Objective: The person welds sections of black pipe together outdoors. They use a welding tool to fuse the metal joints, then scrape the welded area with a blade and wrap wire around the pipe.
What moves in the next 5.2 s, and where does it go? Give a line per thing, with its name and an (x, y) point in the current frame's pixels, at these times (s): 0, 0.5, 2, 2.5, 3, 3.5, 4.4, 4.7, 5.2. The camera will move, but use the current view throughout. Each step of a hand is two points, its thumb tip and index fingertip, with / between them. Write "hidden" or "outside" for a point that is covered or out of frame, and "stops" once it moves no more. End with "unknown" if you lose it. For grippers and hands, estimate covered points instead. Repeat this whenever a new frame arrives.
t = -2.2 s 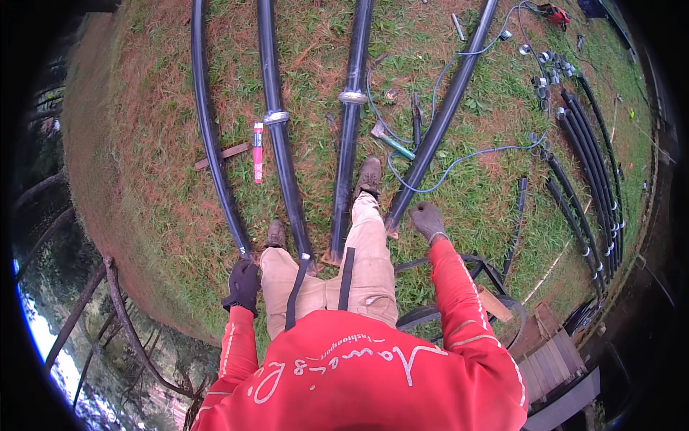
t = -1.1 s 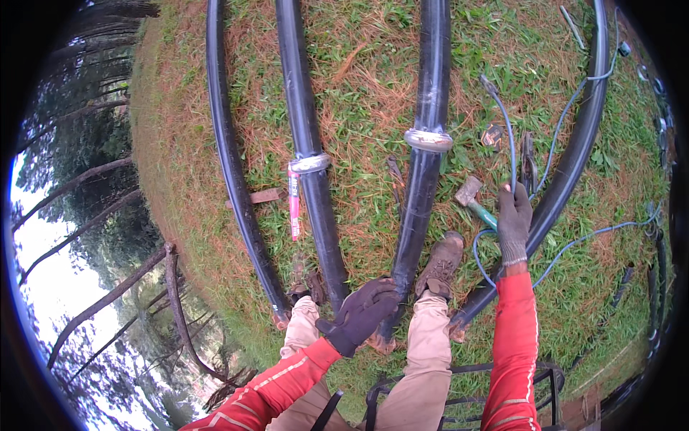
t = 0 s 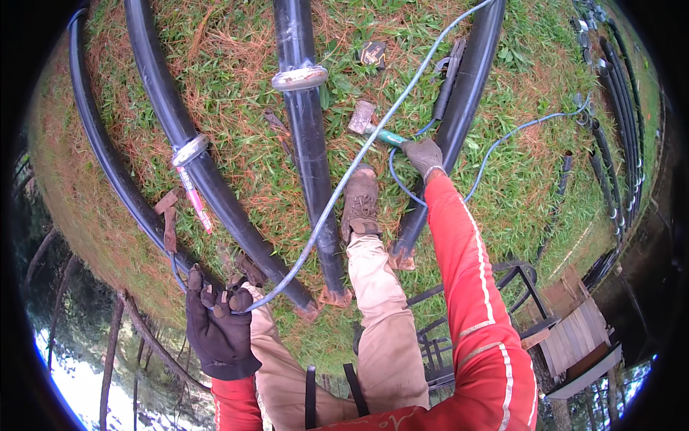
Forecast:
black welding electrode holder with blue cable: (448, 79) (448, 79) (449, 69) (439, 95) (223, 247) (321, 233) (479, 120) outside (383, 3)
rusty ground clamp with blue cable: (170, 228) (172, 217) (162, 246) (173, 248) (212, 235) (247, 197) (382, 76) (403, 25) outside
pink welding electrode box: (195, 197) (195, 197) (195, 197) (195, 197) (195, 197) (195, 197) (195, 197) (195, 197) (192, 182)
dark rusty pliers: (279, 131) (279, 131) (279, 131) (279, 131) (279, 131) (279, 131) (215, 205) (181, 216) hidden
left hand: (217, 293)/(197, 263) (204, 298)/(208, 283) (214, 319)/(212, 298) (248, 309)/(238, 294) (297, 269)/(302, 252) (270, 176)/(262, 168) (231, 211)/(233, 205) (195, 209)/(175, 212) (206, 194)/(196, 199)
right hand: (403, 145)/(420, 143) (386, 173)/(393, 161) (416, 103)/(443, 94) (415, 127)/(418, 127) (310, 278)/(302, 259) (338, 264)/(351, 260) (440, 134)/(453, 133) (391, 31)/(412, 31) (391, 32)/(411, 27)

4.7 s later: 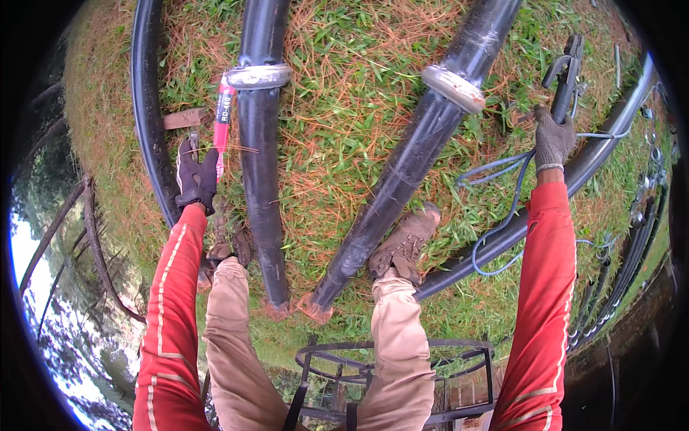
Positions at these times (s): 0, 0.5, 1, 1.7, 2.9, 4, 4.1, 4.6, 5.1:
black welding electrode holder with blue cable: (566, 82) (535, 69) (533, 102) (553, 239) hidden hidden hidden hidden hidden
rusty ground clamp with blue cable: (559, 120) (569, 76) (561, 90) (512, 199) hidden hidden hidden hidden hidden
pink welding electrode box: (223, 122) (225, 112) (229, 129) (248, 127) (136, 323) hidden hidden hidden hidden
left hand: (215, 148)/(187, 137) (234, 135)/(219, 134) (235, 146)/(223, 136) (245, 154)/(239, 147) (144, 339)/(139, 328) unknown
right hand: (539, 105)/(551, 117) (520, 96)/(535, 103) (524, 138)/(528, 143) (507, 304)/(516, 295) unknown

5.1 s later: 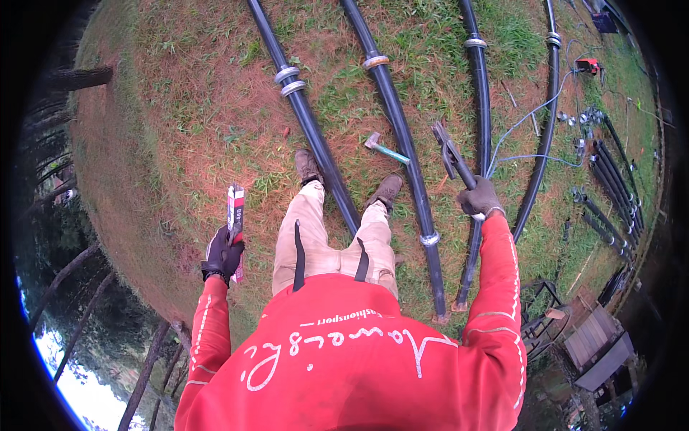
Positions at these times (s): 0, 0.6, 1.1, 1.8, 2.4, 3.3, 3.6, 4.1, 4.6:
black welding electrode holder with blue cable: (453, 155) (444, 171) (444, 184) (422, 148) (419, 131) (408, 88) (408, 112) stops
rusty ground clamp with blue cable: hidden hidden hidden hidden (444, 164) (441, 159) (441, 159) (433, 162) (398, 255)
pink welding electrode box: (235, 230) (325, 236) (345, 214) (382, 183) (390, 180) (369, 180) (361, 160) (351, 138) (360, 137)
left hand: (241, 244)/(235, 233) (312, 256)/(305, 240) (327, 233)/(325, 217) (362, 201)/(364, 188) (371, 195)/(373, 185) (360, 200)/(357, 189) (352, 176)/(349, 167) (347, 143)/(340, 140) (356, 147)/(348, 139)
right hand: (462, 196)/(467, 188) (456, 210)/(462, 203) (460, 214)/(461, 208) (433, 172)/(438, 172) (428, 153)/(433, 158) (413, 108)/(420, 111) (418, 149)/(429, 144) (418, 185)/(422, 182) (409, 263)/(409, 260)

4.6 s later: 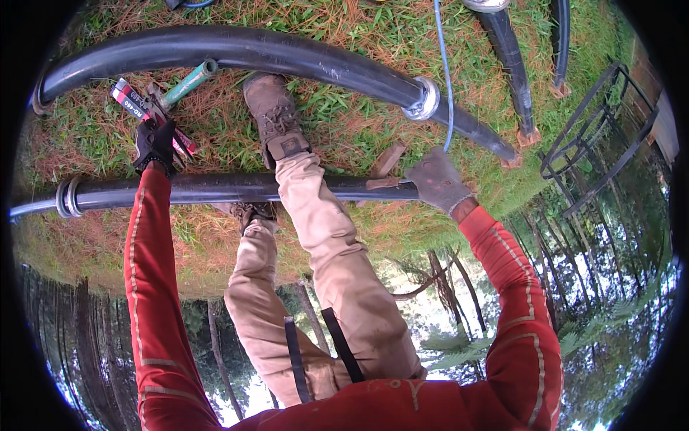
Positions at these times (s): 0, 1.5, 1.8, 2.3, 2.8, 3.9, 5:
rusty ground clamp with blue cable: (383, 183) (387, 169) (383, 172) (385, 169) hidden hidden (399, 169)
dark rusty pliers: (164, 116) (174, 126) stops
left hand: (172, 118)/(159, 120) (258, 192)/(247, 187) (255, 193)/(244, 185) (240, 185)/(235, 180) (205, 196)/(222, 181) (184, 204)/(201, 188) (253, 196)/(237, 188)
right hand: (413, 181)/(409, 174) (390, 160)/(390, 159) (387, 164)/(387, 160) (378, 158)/(392, 163) (372, 154)/(363, 141) (215, 138)/(218, 119) (410, 145)/(419, 146)

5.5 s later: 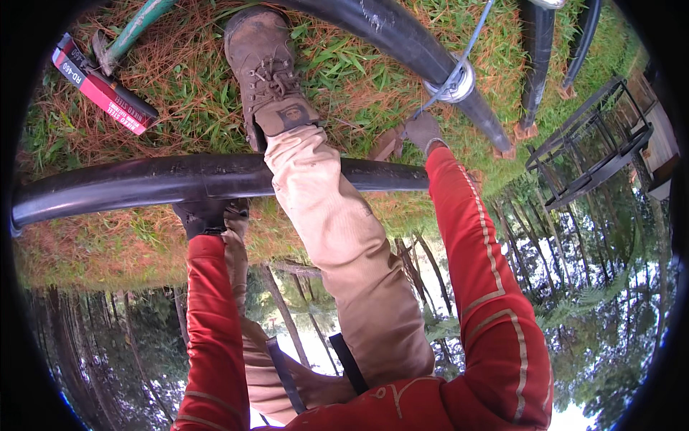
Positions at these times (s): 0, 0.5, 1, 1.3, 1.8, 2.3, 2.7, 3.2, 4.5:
left hand: (220, 182)/(202, 174) (220, 174)/(201, 168) (221, 176)/(202, 171) (227, 180)/(202, 169) (225, 173)/(212, 158) (223, 155)/(204, 150) (157, 192)/(175, 173) (239, 248)/(252, 230) (362, 306)/(325, 268)
right hand: (408, 122)/(412, 121) (412, 120)/(412, 119) (409, 125)/(410, 126) (409, 128)/(411, 127) (405, 132)/(409, 129) (403, 135)/(415, 134) (356, 71)/(367, 63) unknown

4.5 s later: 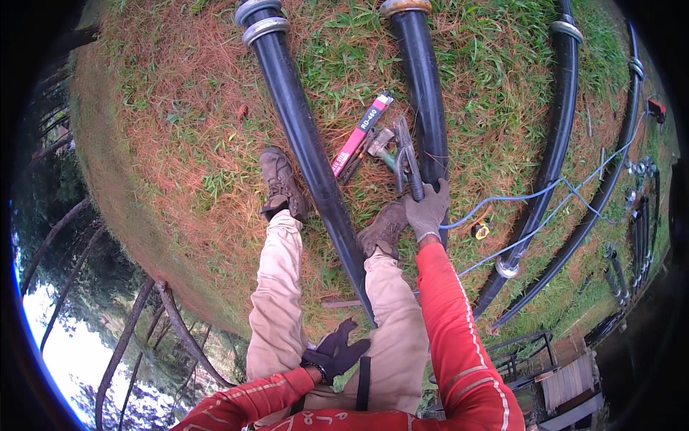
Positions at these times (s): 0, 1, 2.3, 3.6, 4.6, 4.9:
green-handled hammer: (388, 156) (388, 156) (329, 11) outside stops
black welding electrode holder with blue cable: (408, 157) (421, 164) outside outside outside outside
pink welding electrode box: (360, 136) (363, 133) (156, 175) (200, 46) stops
dark rusty pliers: (358, 156) hidden (174, 172) (203, 53) stops
left hand: (368, 338)/(350, 317) (367, 157)/(363, 150) (166, 198)/(164, 183) (238, 32)/(239, 30) (240, 26)/(266, 23) (243, 23)/(264, 23)
right hand: (411, 198)/(421, 190) (414, 206)/(427, 203) (375, 19)/(390, 22) outside outside (310, 12)/outside

